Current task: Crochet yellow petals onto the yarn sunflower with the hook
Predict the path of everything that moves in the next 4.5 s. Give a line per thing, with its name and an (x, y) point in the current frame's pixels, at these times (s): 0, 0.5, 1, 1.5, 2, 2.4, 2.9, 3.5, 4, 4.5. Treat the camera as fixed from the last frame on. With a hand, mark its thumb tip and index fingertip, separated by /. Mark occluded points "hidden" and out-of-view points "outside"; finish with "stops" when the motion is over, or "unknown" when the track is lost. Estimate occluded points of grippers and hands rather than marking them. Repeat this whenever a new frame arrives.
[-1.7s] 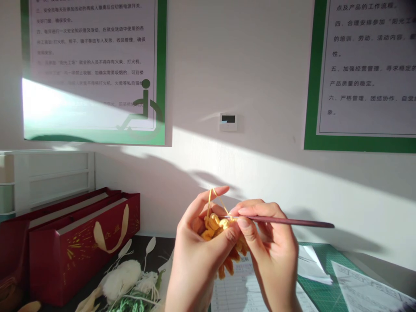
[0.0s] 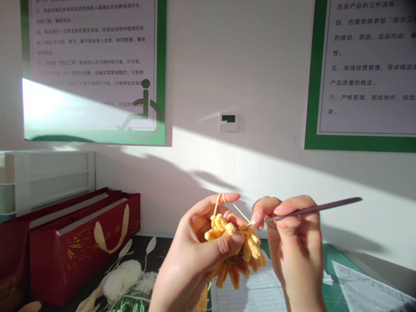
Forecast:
yellow crocheted sunflower: (235, 250) (235, 248) (235, 248) (235, 249) (235, 248) (226, 239) (228, 233) (224, 236) (223, 240) (223, 242)
maroon crochet hook: (304, 211) (307, 211) (311, 212) (344, 246) (283, 252) (268, 261) (326, 263) (270, 210) (273, 220) (274, 222)
left hand: (250, 233)/(237, 198) (249, 233)/(236, 197) (249, 233)/(237, 198) (252, 236)/(237, 199) (254, 232)/(237, 196) (250, 229)/(229, 187) (243, 217)/(228, 185) (237, 213)/(226, 189) (221, 194)/(216, 190) (212, 193)/(213, 190)
right hand: (284, 213)/(281, 216) (283, 213)/(281, 215) (287, 214)/(284, 217) (285, 234)/(286, 236) (268, 251)/(263, 257) (248, 235)/(250, 239) (261, 228)/(263, 226) (257, 201)/(258, 211) (251, 209)/(255, 225) (252, 213)/(254, 226)

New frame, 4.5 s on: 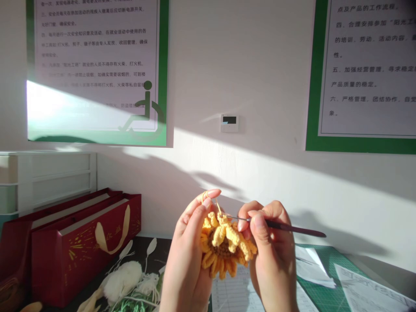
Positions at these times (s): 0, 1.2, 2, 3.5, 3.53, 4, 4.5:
yellow crocheted sunflower: (226, 244) (225, 243) (225, 240) (230, 252) (230, 252) (225, 236) (225, 234)
maroon crochet hook: (276, 225) (285, 230) (286, 234) (300, 216) (298, 216) (273, 215) (280, 231)
left hand: (215, 195)/(215, 193) (223, 204)/(212, 189) (246, 220)/(217, 184) (264, 260)/(248, 201) (266, 262)/(249, 203) (258, 233)/(236, 194) (249, 221)/(235, 197)
right hand: (255, 216)/(256, 229) (254, 215)/(257, 227) (255, 216)/(256, 223) (282, 222)/(276, 227) (282, 220)/(276, 226) (250, 209)/(254, 217) (241, 218)/(245, 222)

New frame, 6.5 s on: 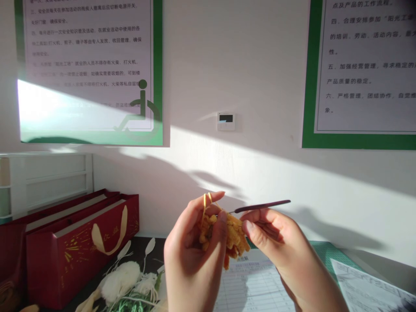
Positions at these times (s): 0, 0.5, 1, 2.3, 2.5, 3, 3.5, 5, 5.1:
yellow crocheted sunflower: (228, 236) (229, 237) (229, 236) (230, 239) (230, 238) (230, 240) (231, 241) (232, 246) (232, 246)
maroon crochet hook: (258, 206) (260, 206) (259, 206) (261, 207) (261, 207) (263, 209) (266, 211) (273, 222) (272, 221)
left hand: (226, 211)/(221, 198) (229, 212)/(220, 196) (229, 211)/(221, 195) (231, 214)/(223, 196) (231, 214)/(222, 196) (229, 215)/(223, 197) (232, 213)/(226, 198) (232, 212)/(230, 201) (232, 212)/(230, 201)
right hand: (241, 218)/(238, 225) (240, 215)/(236, 221) (238, 217)/(238, 219) (237, 215)/(236, 216) (234, 221)/(236, 219) (236, 217)/(236, 216) (233, 219)/(237, 217) (234, 220)/(237, 227) (233, 220)/(237, 225)

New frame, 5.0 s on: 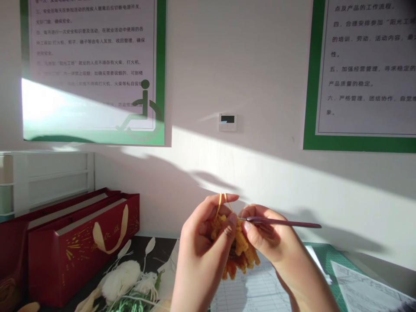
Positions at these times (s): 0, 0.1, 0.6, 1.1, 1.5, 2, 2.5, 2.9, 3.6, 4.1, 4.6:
yellow crocheted sunflower: (237, 244) (237, 244) (237, 245) (242, 241) (240, 236) (243, 237) (242, 235) (235, 233) (240, 236) (242, 237) (241, 231)
maroon crochet hook: (277, 222) (276, 221) (278, 223) (280, 215) (281, 214) (285, 215) (291, 217) (290, 221) (300, 232) stops
left hand: (238, 212)/(235, 201) (237, 212)/(235, 201) (239, 212)/(237, 202) (248, 225)/(236, 192) (253, 230)/(232, 196) (255, 228)/(246, 201) (257, 226)/(256, 209) (254, 220)/(242, 200) (235, 208)/(230, 187) (244, 219)/(234, 187) (259, 225)/(231, 183)
right hand: (239, 220)/(241, 227) (238, 219)/(241, 225) (242, 216)/(243, 219) (251, 206)/(257, 217) (255, 207)/(259, 214) (258, 207)/(263, 214) (259, 206)/(260, 216) (254, 206)/(253, 217) (257, 212)/(261, 219) (258, 212)/(263, 221) (263, 209)/(264, 216)

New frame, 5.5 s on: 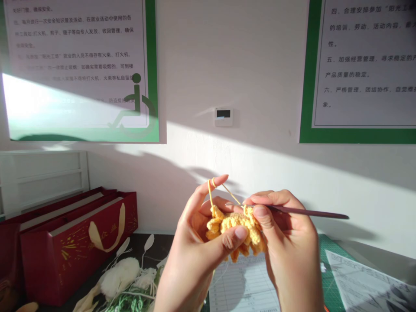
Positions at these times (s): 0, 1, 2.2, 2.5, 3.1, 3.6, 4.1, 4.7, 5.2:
yellow crocheted sunflower: (237, 231) (225, 231) (230, 233) (232, 233) (231, 233) (227, 234) (222, 233) (223, 231) (222, 230)
maroon crochet hook: (292, 211) (297, 203) (305, 212) (305, 215) (306, 215) (297, 207) (302, 204) (320, 212) (313, 269)
left hand: (254, 226)/(224, 178) (248, 229)/(218, 182) (252, 230)/(220, 178) (253, 230)/(218, 174) (252, 232)/(213, 172) (247, 233)/(214, 173) (244, 234)/(210, 174) (244, 228)/(209, 175) (245, 226)/(206, 174)
right hand: (253, 202)/(256, 206) (267, 202)/(263, 206) (263, 204)/(260, 208) (259, 206)/(256, 209) (261, 205)/(260, 210) (270, 204)/(263, 208) (274, 208)/(268, 209) (272, 209)/(269, 212) (253, 231)/(248, 230)

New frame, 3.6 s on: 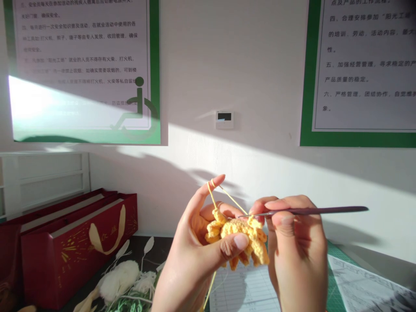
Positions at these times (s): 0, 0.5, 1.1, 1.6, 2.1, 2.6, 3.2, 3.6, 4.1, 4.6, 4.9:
yellow crocheted sunflower: (237, 237) (233, 236) (234, 234) (233, 233) (232, 235) (230, 232) (229, 234) (225, 227) (226, 231) (224, 233) (221, 235)
maroon crochet hook: (304, 211) (309, 209) (327, 217) (322, 270) (329, 255) (302, 271) (291, 265) (272, 262) (307, 212) (276, 212) (284, 215)
left hand: (258, 236)/(221, 177) (256, 237)/(219, 179) (255, 232)/(217, 179) (256, 229)/(215, 178) (257, 233)/(214, 179) (255, 224)/(213, 178) (259, 233)/(214, 177) (246, 218)/(205, 176) (244, 216)/(207, 172) (243, 217)/(207, 171) (239, 213)/(207, 171)
right hand: (278, 208)/(272, 212) (281, 212)/(277, 213) (280, 213)/(278, 216) (263, 234)/(260, 233) (278, 232)/(271, 236) (261, 236)/(256, 235) (258, 235)/(254, 236) (246, 227)/(243, 233) (278, 207)/(270, 216) (259, 209)/(261, 220) (257, 216)/(257, 221)

